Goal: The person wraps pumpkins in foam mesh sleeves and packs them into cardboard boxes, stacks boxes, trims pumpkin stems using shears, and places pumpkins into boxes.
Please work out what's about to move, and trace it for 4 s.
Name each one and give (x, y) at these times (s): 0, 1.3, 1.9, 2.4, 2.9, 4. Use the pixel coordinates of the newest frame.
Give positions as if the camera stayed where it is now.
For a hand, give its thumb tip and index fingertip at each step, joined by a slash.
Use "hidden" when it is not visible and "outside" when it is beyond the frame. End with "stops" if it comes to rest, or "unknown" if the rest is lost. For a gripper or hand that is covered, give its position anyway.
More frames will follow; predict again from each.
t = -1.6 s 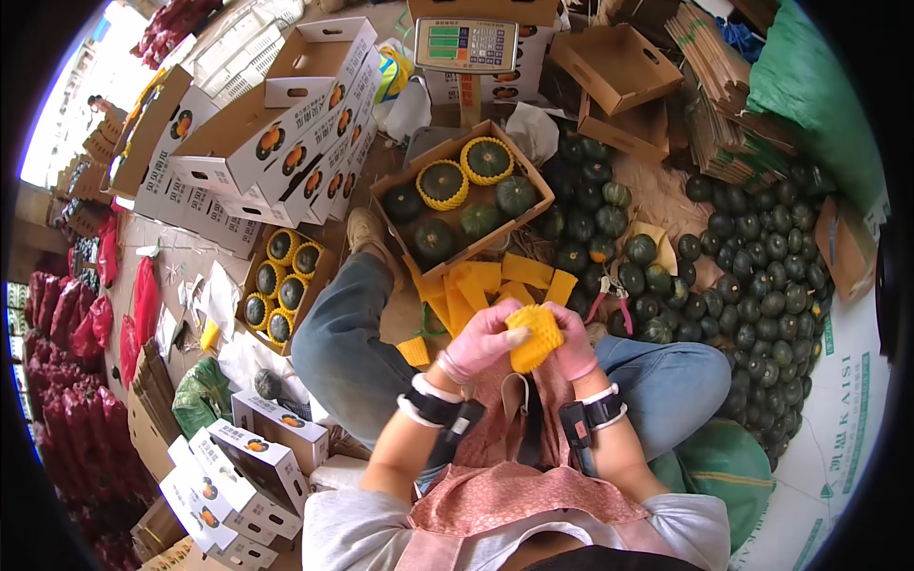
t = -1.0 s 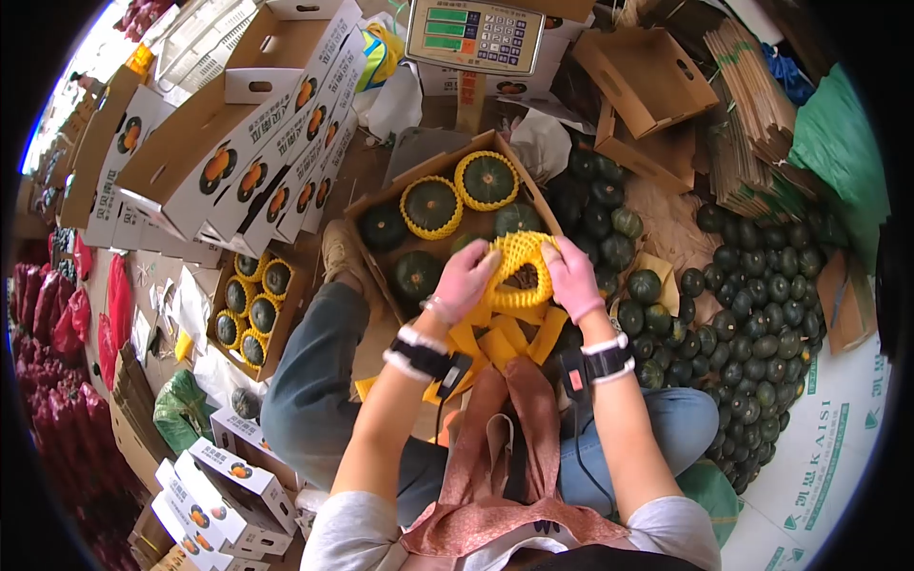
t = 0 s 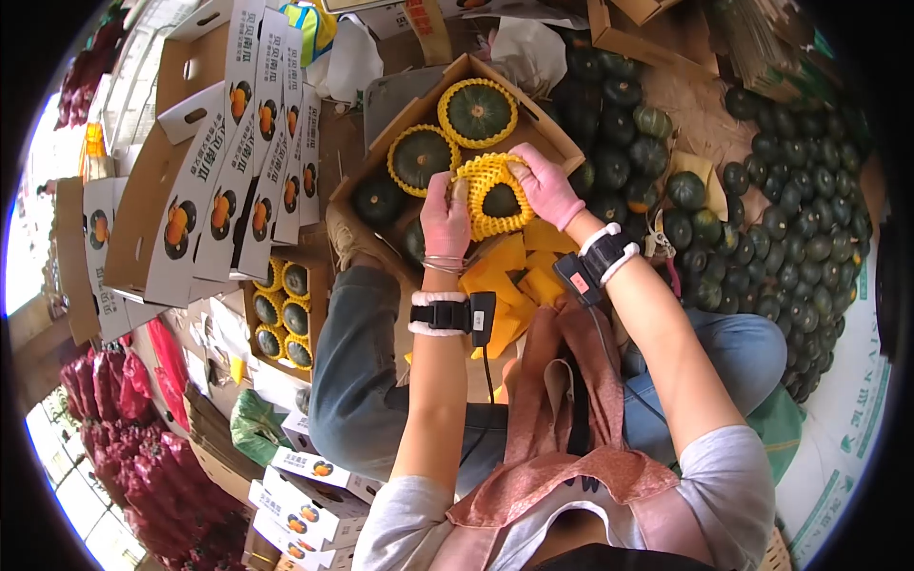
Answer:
dark green pumpkin: (498, 200) (479, 196) (484, 193) (518, 162) (518, 171) (543, 153)
dark green pumpkin: hidden hidden hidden hidden (484, 203) (514, 174)
yellow foam mesh sleeve: (494, 193) (476, 194) (485, 193) (510, 161) (523, 175) (517, 164)
left hand: (460, 186)/(458, 182) (487, 231)/(452, 178) (490, 231)/(453, 176) (496, 225)/(476, 169) (513, 216)/(501, 204) (540, 197)/(496, 156)
right hand: (508, 165)/(508, 156) (514, 213)/(492, 169) (520, 201)/(494, 162) (517, 208)/(510, 118) (526, 196)/(496, 151) (582, 244)/(585, 232)

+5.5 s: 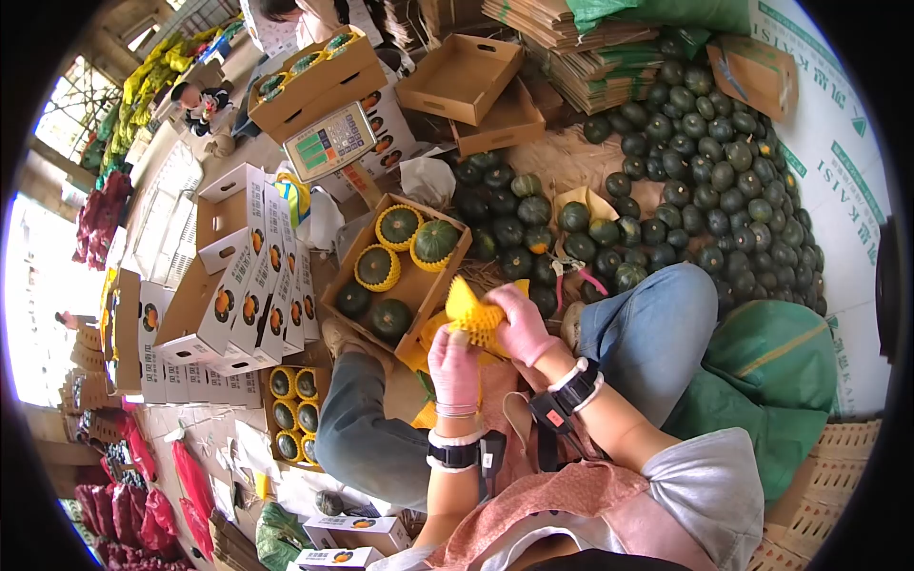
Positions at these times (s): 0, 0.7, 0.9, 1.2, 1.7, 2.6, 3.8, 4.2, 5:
dark green pumpkin: (436, 240) (436, 240) (436, 240) (436, 240) (436, 240) (432, 242) (409, 281) (407, 280) (411, 287)
dark green pumpkin: (390, 317) (390, 317) (390, 317) (390, 317) (390, 317) (390, 317) (390, 317) (390, 317) (402, 280)
yellow foam mesh sleeve: (473, 314) (493, 336) (493, 334) (504, 368) (460, 263) (430, 240) (412, 286) stops
left hand: (464, 332)/(464, 321) (481, 338)/(480, 328) (478, 340)/(471, 332) (474, 369)/(488, 364) (450, 272)/(453, 276) (403, 237)/(405, 240) (410, 304)/(384, 270) (408, 302)/(385, 272) (419, 293)/(392, 267)
right hand: (498, 311)/(489, 294) (496, 336)/(480, 313) (496, 332)/(484, 320) (507, 348)/(491, 340) (464, 229)/(462, 231) (435, 212)/(438, 207) (435, 262)/(428, 249) (429, 270)/(425, 251) (500, 325)/(500, 311)

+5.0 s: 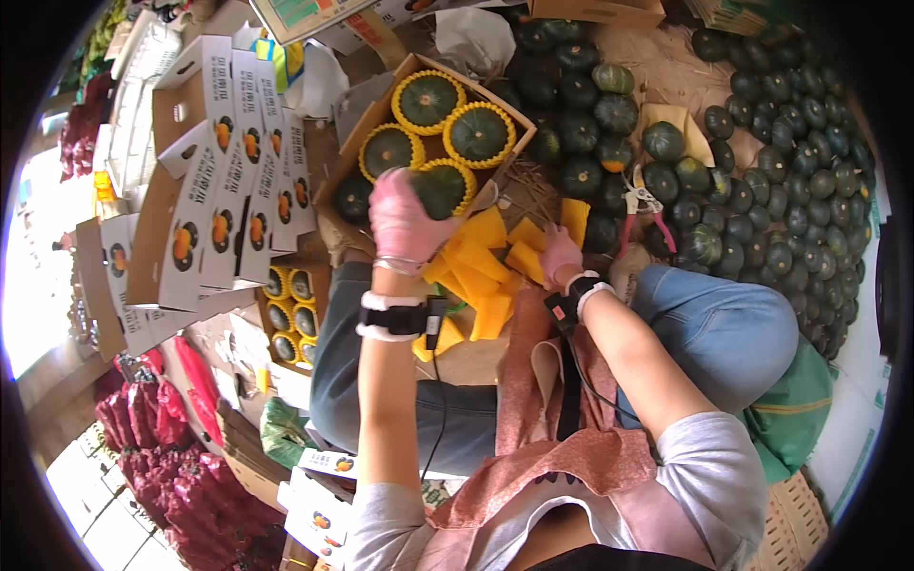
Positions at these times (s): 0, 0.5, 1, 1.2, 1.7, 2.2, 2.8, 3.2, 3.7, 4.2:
dark green pumpkin: (427, 196) (453, 178) (453, 178) (453, 178) (453, 178) (453, 178) (453, 178) (453, 178) (453, 178) (433, 190)
yellow foam mesh sleeve: (528, 263) (524, 274) (514, 300) (508, 297) (527, 305) (535, 312) (545, 314) (519, 352) (471, 179) (428, 181)
left hand: (451, 218)/(415, 176) (463, 265)/(462, 269) (501, 291)/(503, 290) (498, 300)/(493, 300) (526, 323)/(512, 317) (509, 305)/(521, 299) (531, 315)/(518, 308) (482, 324)/(497, 323) (439, 174)/(436, 176) (399, 182)/(399, 179)
right hand: (544, 249)/(547, 230) (531, 260)/(531, 245) (522, 321)/(519, 301) (505, 319)/(513, 301) (530, 311)/(524, 279) (558, 292)/(541, 277) (554, 285)/(532, 275) (550, 351)/(526, 338) (498, 153)/(495, 154) (436, 155)/(442, 143)

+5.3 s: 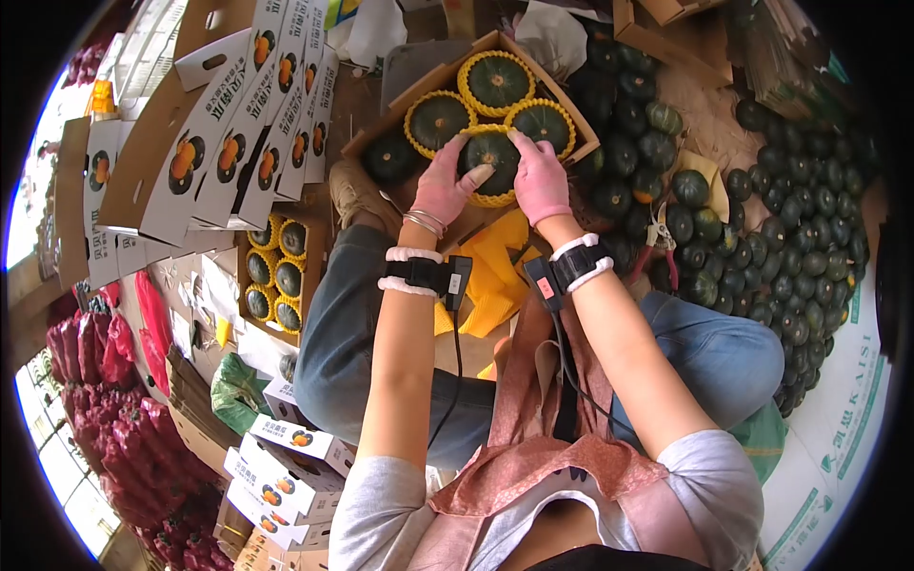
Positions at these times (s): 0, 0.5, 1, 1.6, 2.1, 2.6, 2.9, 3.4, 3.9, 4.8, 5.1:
dark green pumpkin: (488, 161) (448, 177) (430, 209) stops
dark green pumpkin: (388, 157) (388, 157) (388, 157) (392, 153) (476, 206) stops
yellow foam mesh sleeve: (488, 166) (439, 184) (425, 212) (433, 213) stops
yellow foam mesh sleeve: hidden hidden hidden hidden (556, 239) (546, 339) (538, 317) (548, 345) (570, 355) (547, 356) (488, 220)
left hand: (491, 170)/(462, 135) (381, 227)/(379, 196) (426, 241)/(409, 233) (421, 170)/(392, 131) (527, 259)/(510, 246) (547, 341)/(543, 325) (530, 348)/(522, 330) (512, 340)/(526, 324) (561, 352)/(558, 339) (509, 334)/(535, 334) (462, 201)/(452, 198)
right hand: (523, 158)/(512, 134) (437, 207)/(453, 133) (433, 237)/(414, 185) (576, 258)/(587, 239) (567, 261)/(572, 243) (551, 391)/(547, 333) (559, 334)/(571, 313) (574, 351)/(558, 337) (573, 343)/(572, 324) (589, 336)/(570, 308) (515, 202)/(519, 190)

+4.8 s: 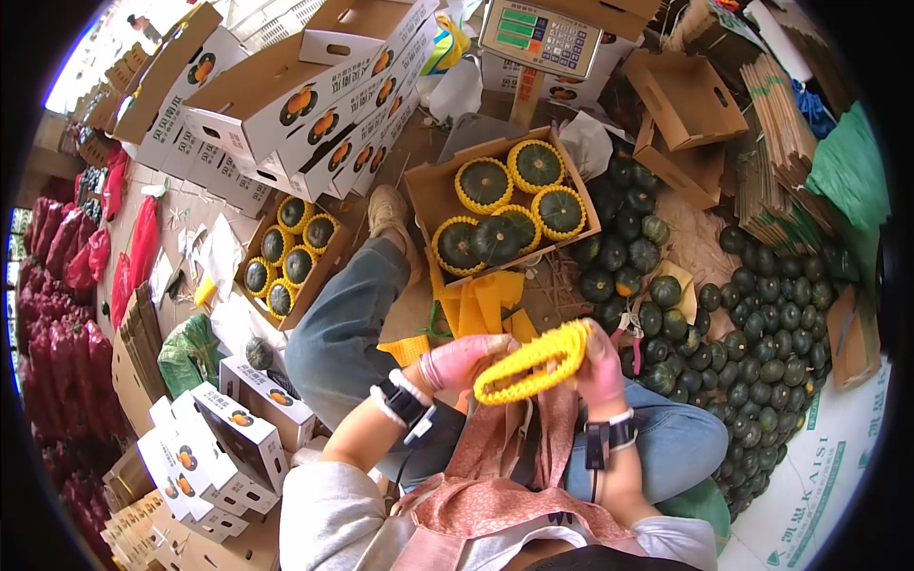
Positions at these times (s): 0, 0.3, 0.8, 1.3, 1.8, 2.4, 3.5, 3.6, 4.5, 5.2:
dark green pumpkin: (496, 240) (496, 240) (498, 243) (511, 220) (513, 211) (512, 212) (434, 196) stops
yellow foam mesh sleeve: (531, 363) (502, 258) (499, 239) (511, 214) (513, 213) (511, 219) (432, 198) stops
left hand: (506, 335)/(524, 346) (491, 234)/(483, 232) (483, 221)/(483, 222) (489, 197)/(486, 195) (497, 198)/(491, 187) (506, 218)/(504, 189) (425, 222)/(406, 214) (425, 221)/(403, 216) (213, 369)/(190, 344) (244, 181)/(207, 150)
right hand: (571, 347)/(558, 327) (527, 252)/(530, 247) (519, 231)/(526, 225) (532, 202)/(537, 199) (538, 200)/(546, 196) (535, 225)/(534, 202) (433, 220)/(427, 179) (437, 224)/(435, 178) (478, 324)/(484, 305) (613, 331)/(617, 296)

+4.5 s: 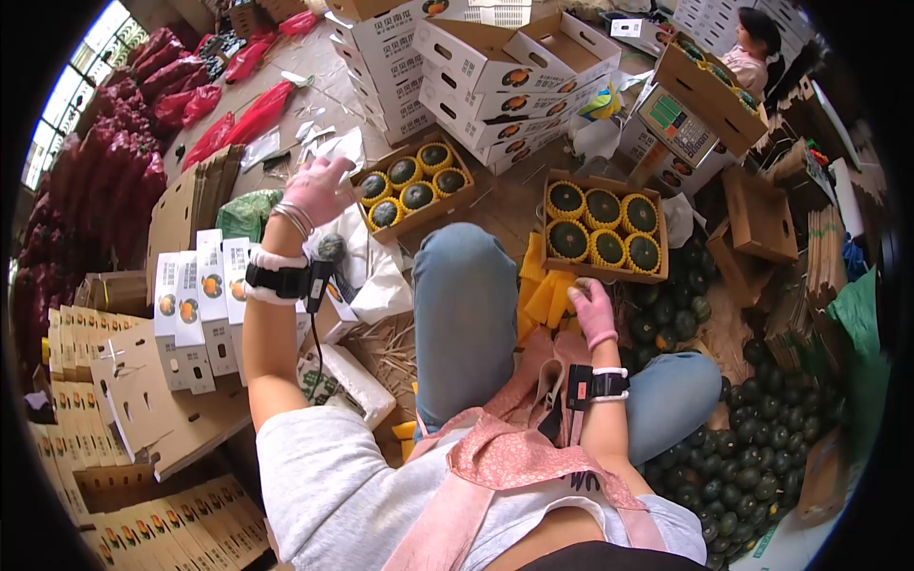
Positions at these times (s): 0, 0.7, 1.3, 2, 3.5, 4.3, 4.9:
white printed cardboard box lid: (167, 317) (167, 317) (170, 309) (130, 307) outside outside (395, 16)
left hand: (362, 193)/(351, 166) (471, 94)/(454, 57) (176, 346)/(160, 362) (94, 327)/(95, 333) outside outside (322, 0)/(333, 14)
right hand: (569, 289)/(576, 281) (667, 327)/(676, 305) (687, 294)/(698, 288) (691, 322)/(700, 324) (741, 7)/(742, 28) outside outside

